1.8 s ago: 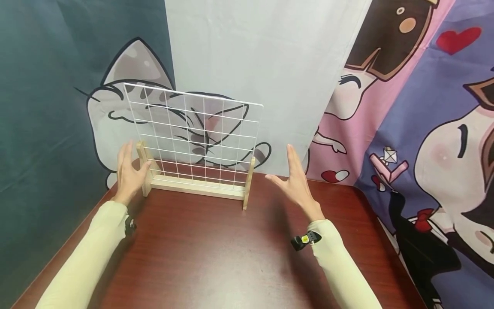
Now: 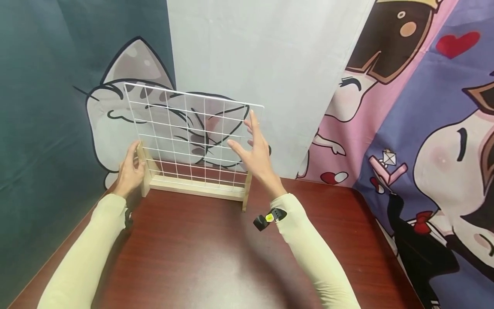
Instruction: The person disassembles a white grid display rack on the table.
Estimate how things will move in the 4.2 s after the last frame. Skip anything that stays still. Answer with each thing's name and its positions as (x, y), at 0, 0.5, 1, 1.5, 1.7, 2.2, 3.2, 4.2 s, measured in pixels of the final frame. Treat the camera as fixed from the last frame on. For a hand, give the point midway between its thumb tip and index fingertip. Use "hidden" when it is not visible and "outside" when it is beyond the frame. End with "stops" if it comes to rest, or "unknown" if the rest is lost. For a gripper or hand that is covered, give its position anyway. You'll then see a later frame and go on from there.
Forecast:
white wire grid panel: (197, 141) (197, 141) (197, 141) (197, 141) (197, 140) (197, 140) (196, 132) (196, 118)
right hand: (239, 124) (233, 116) (230, 115) (230, 115) (230, 116) (230, 115) (231, 105) (235, 89)

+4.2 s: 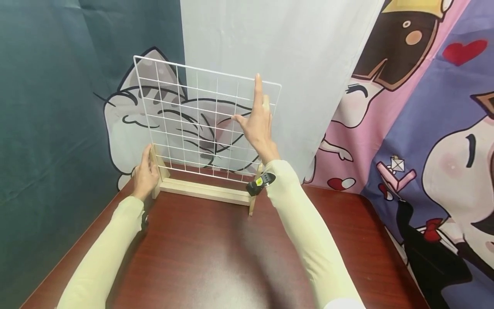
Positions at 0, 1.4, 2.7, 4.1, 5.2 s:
white wire grid panel: (207, 123) (212, 99) (252, 94) (297, 124) (332, 164)
right hand: (244, 95) (257, 63) (299, 53) (351, 81) (382, 115)

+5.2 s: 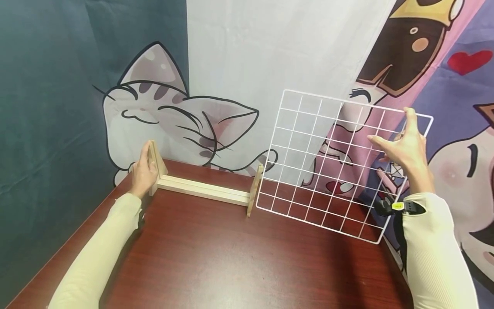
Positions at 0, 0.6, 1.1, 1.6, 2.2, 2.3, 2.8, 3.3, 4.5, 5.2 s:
white wire grid panel: (336, 167) (332, 185) (325, 200) (318, 209) (319, 217) (316, 218) (315, 225) (313, 231) stops
right hand: (387, 120) (378, 138) (367, 154) (357, 164) (350, 174) (348, 175) (341, 186) (337, 196) (338, 207) (335, 211)

